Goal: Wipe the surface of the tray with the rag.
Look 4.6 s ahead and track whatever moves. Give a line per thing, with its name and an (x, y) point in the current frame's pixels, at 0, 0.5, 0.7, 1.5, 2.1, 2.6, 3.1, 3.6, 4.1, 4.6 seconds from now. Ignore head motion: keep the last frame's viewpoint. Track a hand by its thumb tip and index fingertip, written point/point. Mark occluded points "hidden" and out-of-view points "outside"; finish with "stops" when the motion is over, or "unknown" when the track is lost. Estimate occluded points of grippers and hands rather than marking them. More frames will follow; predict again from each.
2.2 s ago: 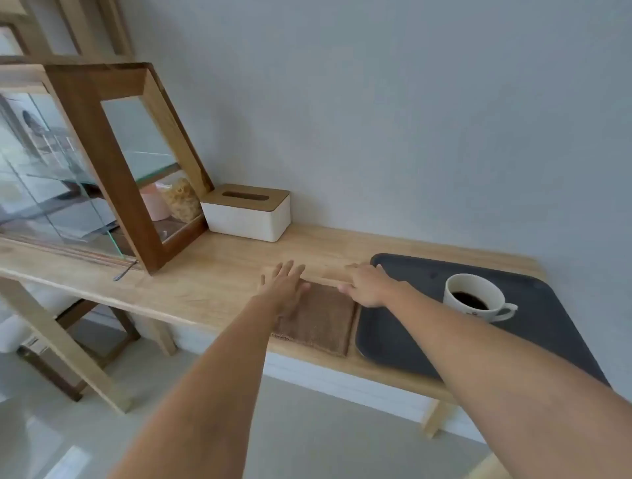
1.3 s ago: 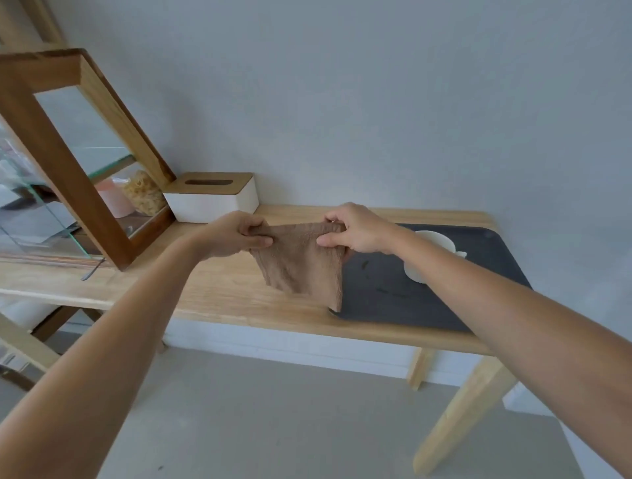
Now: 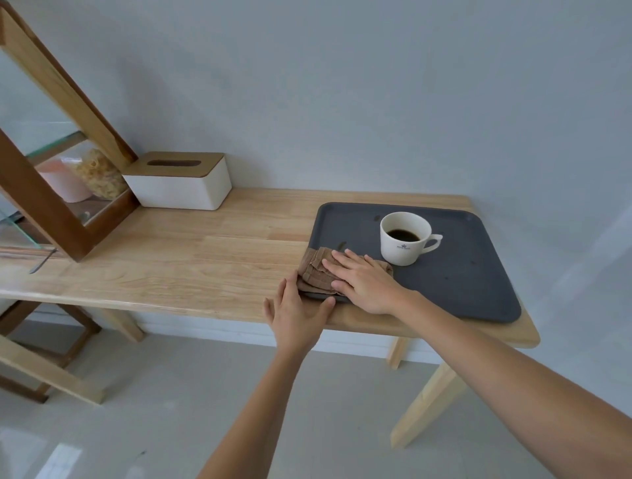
brown cloth rag: (334, 273) (331, 258) (330, 240) (329, 247) (398, 284) (442, 289) (447, 294) stops
white coffee cup: (405, 239) (405, 239) (405, 239) (405, 239) (405, 239) (405, 239) (405, 239) (387, 221) (344, 200) (347, 202)
left hand: (330, 293)/(290, 268) (328, 287)/(288, 265) (328, 287)/(291, 263) (329, 287)/(296, 266) (330, 289)/(300, 270) (334, 293)/(303, 275) (392, 242)/(380, 226) (369, 218)/(377, 208) (329, 197)/(334, 189) (341, 216)/(329, 203)
right hand: (334, 280)/(324, 259) (332, 260)/(327, 243) (331, 240)/(332, 225) (330, 249)/(330, 231) (409, 287)/(388, 273) (458, 295)/(434, 280) (449, 237)/(440, 232) (418, 223)/(408, 220) (372, 202)/(362, 201) (391, 208)/(386, 199)

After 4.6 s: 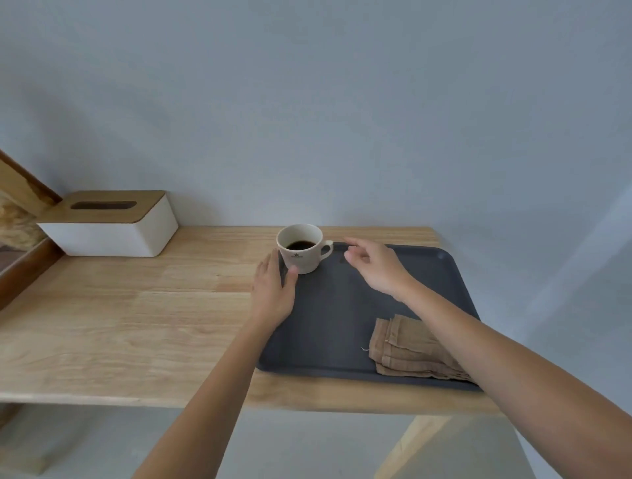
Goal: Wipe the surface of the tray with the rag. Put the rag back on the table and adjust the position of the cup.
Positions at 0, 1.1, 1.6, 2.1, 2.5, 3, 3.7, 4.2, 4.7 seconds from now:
brown cloth rag: (417, 351) (360, 273) (383, 261) (405, 314) (407, 289) (412, 291) (409, 322) (432, 335) (435, 320)
left hand: (293, 266)/(280, 249) (336, 344)/(324, 311) (371, 373)/(320, 310) (373, 370)/(321, 311) (371, 371)/(322, 312) (373, 371)/(322, 311) (373, 368)/(323, 311) (393, 337)/(421, 300) (452, 361)/(451, 311)
right hand: (348, 255)/(343, 242) (360, 278)/(334, 257) (375, 265)/(364, 247) (389, 323)/(381, 292) (397, 284)/(402, 259) (395, 285)/(387, 261) (411, 327)/(407, 296) (447, 373)/(441, 328) (462, 317)/(457, 321)

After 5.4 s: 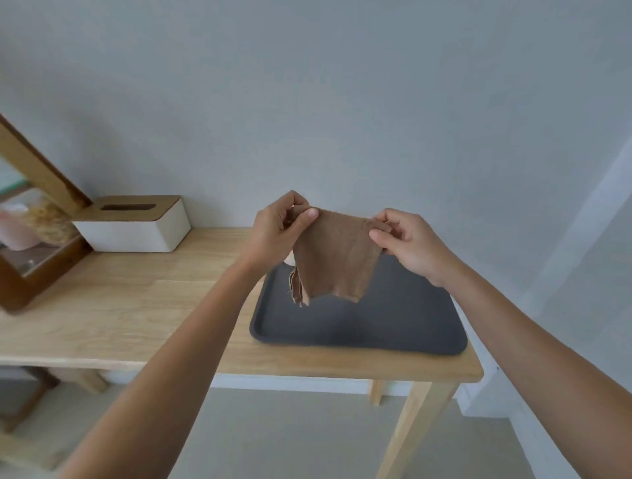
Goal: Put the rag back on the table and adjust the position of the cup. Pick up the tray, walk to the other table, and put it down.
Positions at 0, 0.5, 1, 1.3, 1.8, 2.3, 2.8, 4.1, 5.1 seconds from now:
brown cloth rag: (334, 255) (204, 286) (219, 317) (217, 316) (217, 316) (217, 316) (217, 316) (217, 316) hidden
white coffee cup: (289, 258) (289, 258) (289, 258) (289, 258) (297, 245) (348, 261) (360, 268) (522, 314) outside
dark gray tray: (357, 301) (357, 301) (357, 301) (357, 301) (357, 301) (357, 301) (357, 301) (502, 347) outside
left hand: (313, 210)/(306, 220) (182, 225)/(177, 226) (216, 319)/(212, 290) (240, 260)/(230, 243) (271, 231)/(293, 236) (322, 249)/(340, 250) (337, 262)/(342, 255) (392, 289)/(406, 269) outside
right hand: (372, 234)/(368, 237) (243, 244)/(241, 241) (229, 331)/(241, 293) (288, 255)/(286, 255) (329, 240)/(318, 241) (383, 253)/(378, 250) (399, 260)/(390, 255) outside unknown

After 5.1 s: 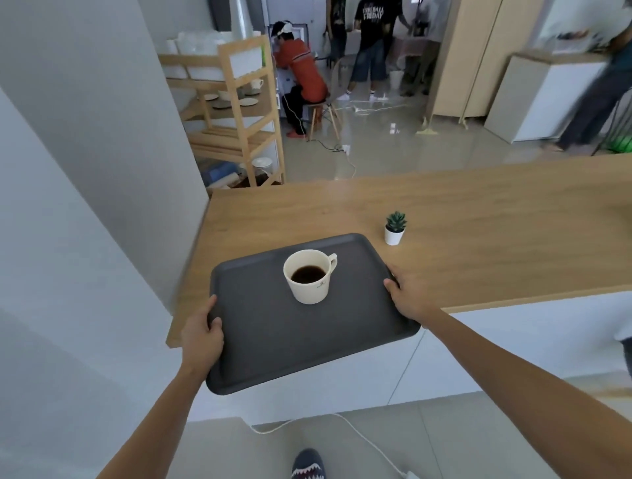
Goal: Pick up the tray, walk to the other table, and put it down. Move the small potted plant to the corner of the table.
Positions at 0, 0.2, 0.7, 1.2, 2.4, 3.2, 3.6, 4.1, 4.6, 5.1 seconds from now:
white coffee cup: (308, 276) (318, 263) (332, 260) (330, 263) (326, 256) (328, 247) stops
dark gray tray: (306, 309) (312, 289) (324, 278) (322, 276) (324, 272) (327, 283) (321, 292) stops
small succulent in white pot: (395, 228) (395, 228) (395, 228) (395, 228) (395, 228) (395, 228) (395, 228) (386, 206) (280, 179) (223, 183)
left hand: (214, 320)/(214, 295) (233, 293)/(233, 272) (257, 277)/(257, 261) (256, 279)/(256, 262) (306, 249)/(307, 242) (265, 273)/(249, 260) (390, 213)/(382, 206) (379, 197)/(381, 205) (267, 171)/(278, 179) (210, 183)/(223, 184)
right hand: (387, 280)/(383, 267) (389, 269)/(387, 258) (392, 267)/(392, 261) (391, 270)/(393, 258) (358, 251)/(353, 250) (396, 263)/(389, 250) (411, 229)/(410, 224) (397, 209)/(391, 205) (290, 178)/(284, 178) (232, 184)/(227, 187)

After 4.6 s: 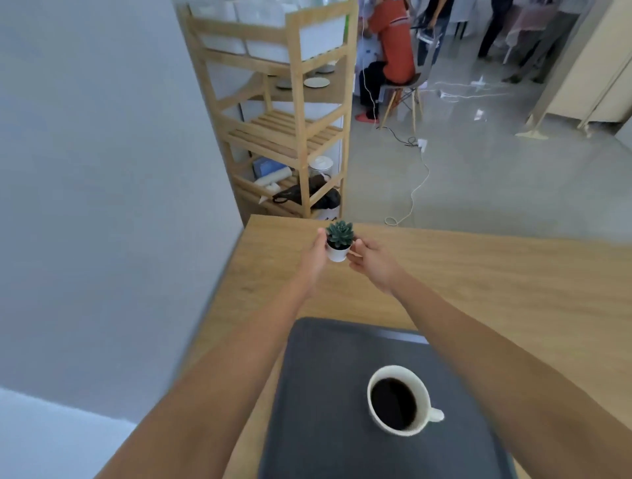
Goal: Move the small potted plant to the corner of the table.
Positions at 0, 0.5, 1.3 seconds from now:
small succulent in white pot: (339, 241) (260, 218) (257, 215)
left hand: (323, 227)/(336, 234) (245, 214)/(262, 216) (255, 232)/(257, 236)
right hand: (355, 242)/(346, 235) (273, 220)/(267, 219) (352, 226)/(346, 222)

